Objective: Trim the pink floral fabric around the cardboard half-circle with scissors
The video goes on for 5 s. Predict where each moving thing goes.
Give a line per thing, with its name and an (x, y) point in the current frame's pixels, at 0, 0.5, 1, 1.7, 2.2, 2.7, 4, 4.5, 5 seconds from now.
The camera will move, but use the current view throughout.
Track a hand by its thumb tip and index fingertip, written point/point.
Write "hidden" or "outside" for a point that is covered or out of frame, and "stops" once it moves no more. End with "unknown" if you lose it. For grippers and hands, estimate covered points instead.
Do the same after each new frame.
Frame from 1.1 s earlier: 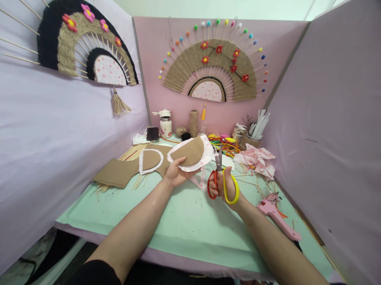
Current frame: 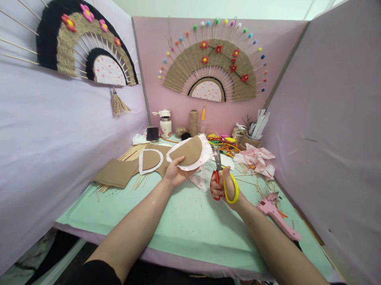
scissors with red and yellow handles: (220, 172) (214, 173) (213, 174) (215, 174) (215, 173) (218, 172) (217, 173) (220, 171) (212, 176)
cardboard half-circle with pink floral fabric: (188, 151) (185, 151) (180, 148) (185, 149) (185, 150) (186, 151) (184, 150) stops
left hand: (185, 157)/(191, 152) (182, 155)/(188, 150) (176, 151)/(182, 146) (180, 154)/(188, 150) (180, 154)/(189, 150) (181, 154)/(189, 150) (180, 153)/(188, 149) (179, 153)/(186, 148) (178, 153)/(185, 148)
right hand: (229, 164)/(215, 180) (221, 166)/(211, 184) (223, 168)/(210, 186) (227, 167)/(210, 184) (225, 169)/(211, 184) (227, 169)/(214, 184) (223, 168)/(214, 185) (228, 167)/(215, 183) (222, 169)/(208, 188)

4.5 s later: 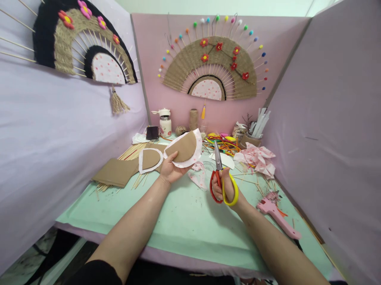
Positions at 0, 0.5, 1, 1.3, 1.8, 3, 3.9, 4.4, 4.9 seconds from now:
scissors with red and yellow handles: (220, 170) (212, 175) (210, 177) (211, 175) (214, 174) (216, 172) stops
right hand: (228, 166)/(215, 182) (222, 168)/(208, 187) (220, 168)/(206, 191) (222, 167)/(207, 188) (222, 166)/(207, 185) (224, 166)/(212, 184) stops

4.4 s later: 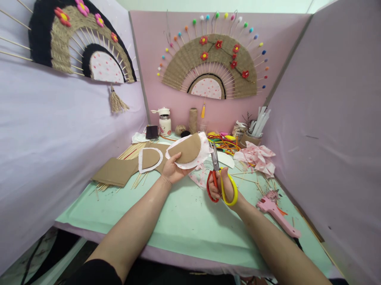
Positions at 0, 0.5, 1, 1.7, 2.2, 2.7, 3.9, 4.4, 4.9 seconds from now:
scissors with red and yellow handles: (217, 170) (218, 169) (219, 169) (215, 171) (210, 176) (212, 175) (216, 171) stops
cardboard half-circle with pink floral fabric: (187, 150) (187, 150) (188, 150) (186, 149) (182, 147) (184, 148) (188, 150) (188, 150) (193, 156)
left hand: (182, 154)/(189, 149) (182, 154)/(190, 149) (182, 153)/(190, 149) (181, 153)/(189, 149) (178, 151)/(185, 147) (180, 153)/(187, 149) (182, 154)/(189, 149) (181, 153)/(188, 149) (199, 166)/(197, 151)
right hand: (228, 167)/(212, 181) (226, 167)/(212, 182) (225, 166)/(214, 182) (223, 168)/(210, 184) (219, 167)/(206, 188) (221, 165)/(208, 188) (224, 169)/(208, 182) stops

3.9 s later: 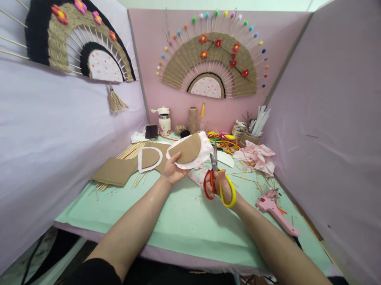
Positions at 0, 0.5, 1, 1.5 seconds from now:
left hand: (181, 153)/(189, 148) (181, 152)/(188, 149) (198, 165)/(197, 150) (198, 168)/(201, 157)

